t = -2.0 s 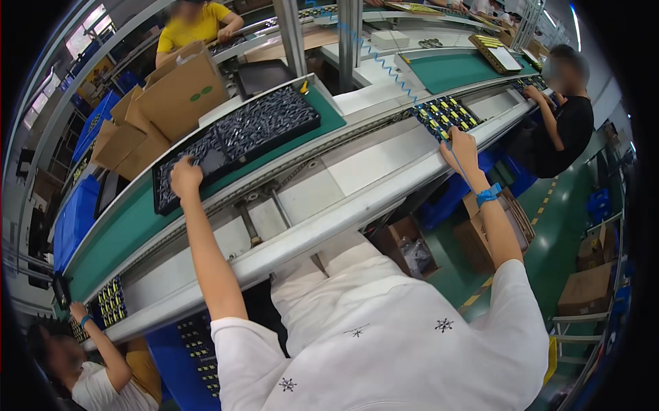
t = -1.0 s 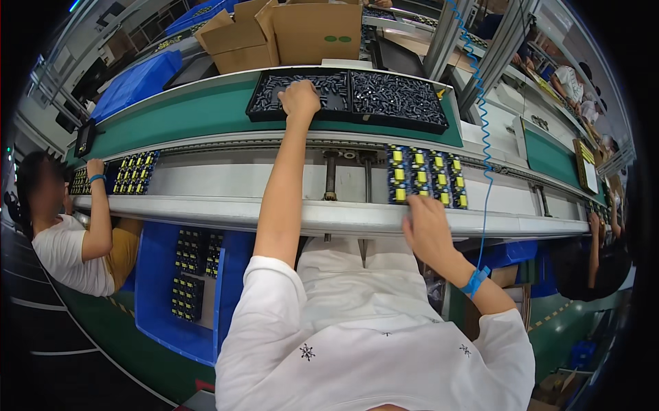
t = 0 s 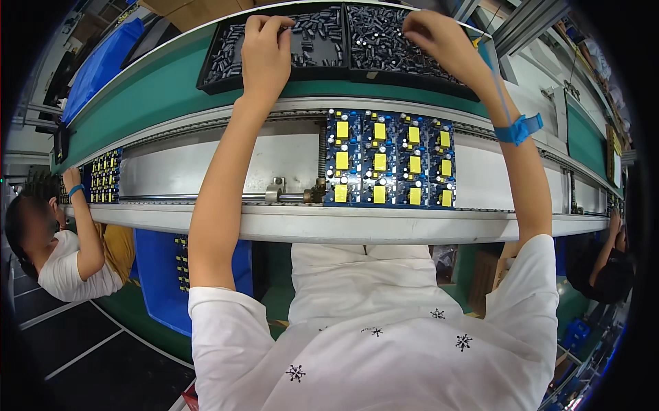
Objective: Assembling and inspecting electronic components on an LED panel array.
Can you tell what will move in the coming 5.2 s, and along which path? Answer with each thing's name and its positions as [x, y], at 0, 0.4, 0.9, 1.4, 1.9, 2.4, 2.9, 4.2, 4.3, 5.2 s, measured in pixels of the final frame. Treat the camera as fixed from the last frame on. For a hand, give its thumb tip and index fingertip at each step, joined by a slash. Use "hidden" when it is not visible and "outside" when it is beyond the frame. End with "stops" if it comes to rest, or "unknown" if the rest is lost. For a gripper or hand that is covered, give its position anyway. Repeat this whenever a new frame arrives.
small black capacitor: [404, 34] [380, 85] [358, 114] [358, 113] hidden hidden hidden hidden hidden hidden
small black capacitor: hidden [281, 21] [302, 64] [314, 66] [324, 84] [335, 95] [356, 126] hidden hidden hidden
small black capacitor: hidden hidden hidden hidden hidden hidden [423, 47] [401, 110] [396, 106] [397, 113]
left hand: [287, 31]/[289, 23] [279, 15]/[276, 12] [301, 67]/[306, 56] [306, 75]/[312, 65] [316, 86]/[319, 75] [328, 89]/[333, 84] [348, 126]/[351, 122] [357, 119]/[355, 114] [353, 87]/[352, 84] [319, 38]/[317, 28]
right hand: [409, 35]/[411, 29] [386, 83]/[380, 78] [364, 114]/[353, 100] [363, 107]/[351, 99] [358, 110]/[349, 103] [417, 52]/[416, 42] [427, 50]/[424, 47] [402, 112]/[405, 110] [399, 109]/[398, 107] [399, 109]/[396, 108]

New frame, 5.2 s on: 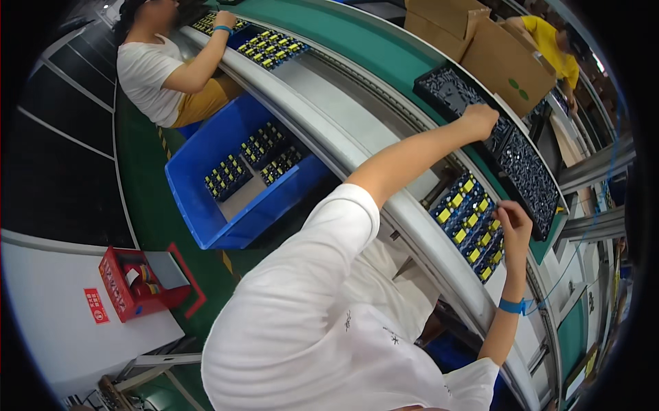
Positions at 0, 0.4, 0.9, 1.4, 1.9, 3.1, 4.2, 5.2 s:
small black capacitor: [496, 209] [486, 204] [484, 206] [468, 204] [467, 203] hidden hidden hidden
small black capacitor: hidden [495, 116] [487, 131] [488, 147] [481, 154] [467, 209] hidden hidden
small black capacitor: hidden hidden hidden hidden hidden hidden [489, 205] [450, 221]
left hand: [486, 129]/[489, 123] [493, 119]/[493, 112] [484, 131]/[490, 127] [483, 144]/[481, 139] [479, 154]/[483, 151] [464, 204]/[467, 205] [467, 195]/[470, 195] [486, 110]/[484, 104]
right hand: [500, 207]/[498, 205] [486, 210]/[489, 202] [483, 210]/[487, 203] [470, 207]/[476, 198] [468, 206]/[475, 198] [529, 182]/[532, 180] [490, 210]/[492, 202] [453, 226]/[459, 218]

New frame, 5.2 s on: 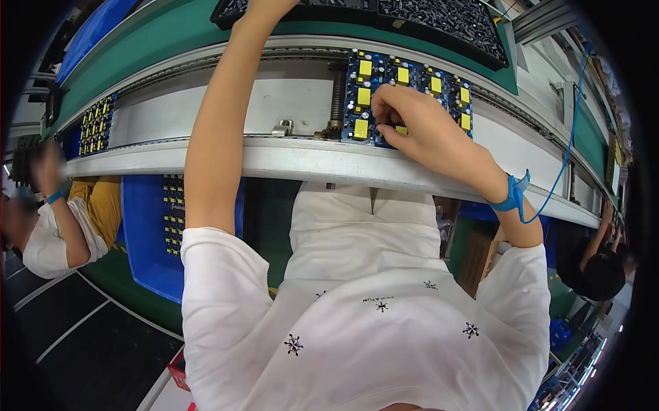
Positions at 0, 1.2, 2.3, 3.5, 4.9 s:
small black capacitor: hidden [351, 99] [377, 129] hidden hidden
left hand: outside [343, 101]/[350, 94] [373, 128]/[373, 127] [347, 8]/[347, 4] [400, 75]/[402, 76]
right hand: [384, 127]/[384, 115] [380, 118]/[380, 106] [442, 12]/[444, 9] [415, 70]/[414, 57] [443, 11]/[447, 9]

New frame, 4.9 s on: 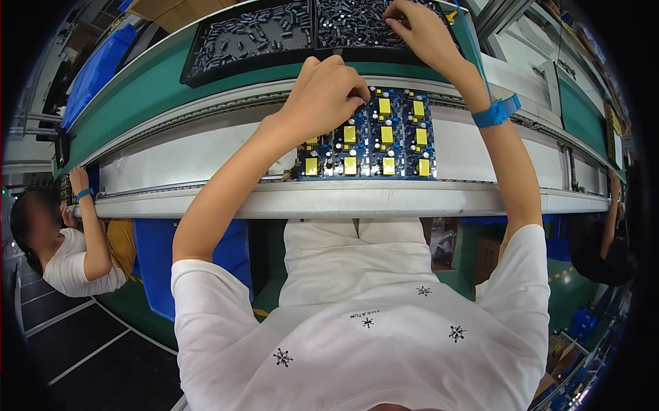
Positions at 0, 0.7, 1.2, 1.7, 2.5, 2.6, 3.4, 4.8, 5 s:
small black capacitor: [385, 18] [383, 62] [377, 97] [370, 122] [367, 126] [367, 127] hidden hidden hidden
small black capacitor: hidden hidden hidden [340, 83] [340, 113] [340, 113] [368, 129] hidden hidden
left hand: [356, 100]/[359, 99] [363, 95]/[365, 92] [289, 38]/[288, 31] [335, 83]/[335, 73] [335, 115]/[335, 104] [335, 116]/[335, 105] [358, 126]/[362, 129] [301, 44]/[299, 39] [293, 46]/[294, 40]
right hand: [392, 18]/[396, 14] [388, 60]/[384, 56] [382, 100]/[378, 94] [375, 122]/[370, 111] [375, 120]/[370, 109] [375, 118]/[370, 107] [392, 24]/[395, 18] [398, 119]/[393, 111] [393, 124]/[387, 115]

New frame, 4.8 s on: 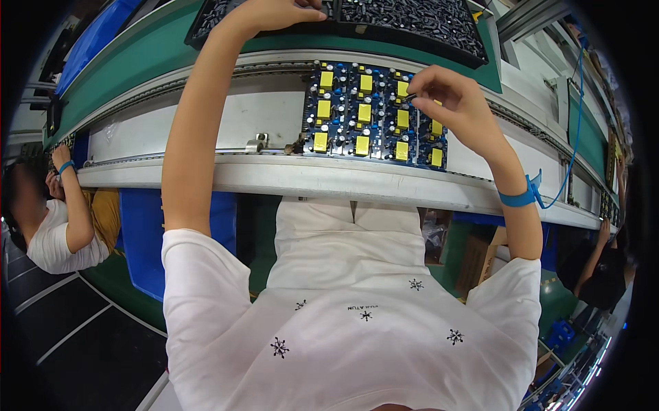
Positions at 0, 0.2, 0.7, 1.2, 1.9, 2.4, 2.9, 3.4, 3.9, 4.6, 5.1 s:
small black capacitor: [410, 98] [402, 103] [382, 132] [377, 134] hidden hidden hidden hidden hidden hidden hidden
small black capacitor: hidden hidden hidden hidden [352, 86] [369, 126] [375, 143] [379, 138] hidden hidden hidden
small black capacitor: hidden hidden hidden hidden hidden hidden hidden hidden [444, 141] [408, 136] [378, 76]
left hand: [318, 16]/[316, 12] [309, 17]/[311, 12] [304, 20]/[303, 13] [285, 19]/[284, 10] [343, 93]/[350, 78] [357, 130]/[363, 123] [369, 142]/[373, 141] [370, 137]/[371, 133] [372, 141]/[375, 136] [271, 10]/outside [287, 20]/[292, 10]
right hand: [415, 104]/[411, 95] [409, 109]/[404, 99] [386, 134]/[384, 122] [385, 135]/[384, 125] [422, 15]/[430, 12] [414, 0]/outside [456, 99]/[445, 95] [464, 137]/[457, 134] [453, 143]/[446, 139] [418, 139]/[413, 134] [389, 77]/[383, 74]

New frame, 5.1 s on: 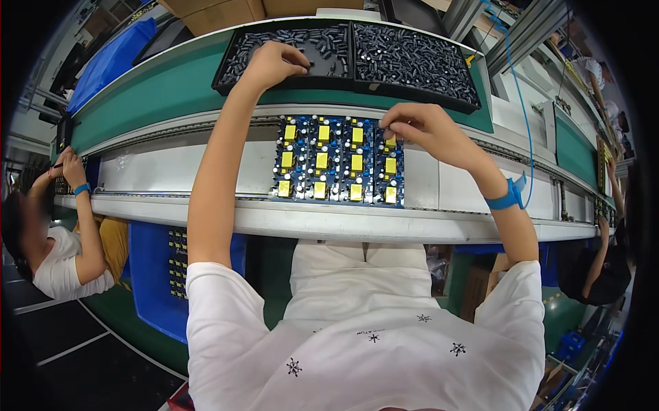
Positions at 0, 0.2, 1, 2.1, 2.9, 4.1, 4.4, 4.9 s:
small black capacitor: [309, 68] [309, 67] [306, 63] [366, 120] [381, 137] hidden hidden hidden
small black capacitor: hidden hidden hidden hidden [419, 77] [373, 152] [375, 150] hidden
left hand: [302, 73]/[306, 64] [300, 69]/[304, 62] [300, 64]/[294, 61] [355, 122]/[356, 115] [377, 136]/[378, 132] [282, 54]/[280, 55] [287, 48]/[286, 47] [346, 106]/[345, 99]
right hand: [394, 128]/[388, 126] [389, 124]/[383, 124] [377, 120]/[372, 107] [407, 66]/[407, 53] [426, 80]/[421, 72] [380, 153]/[378, 146] [382, 150]/[380, 146] [384, 133]/[382, 124]

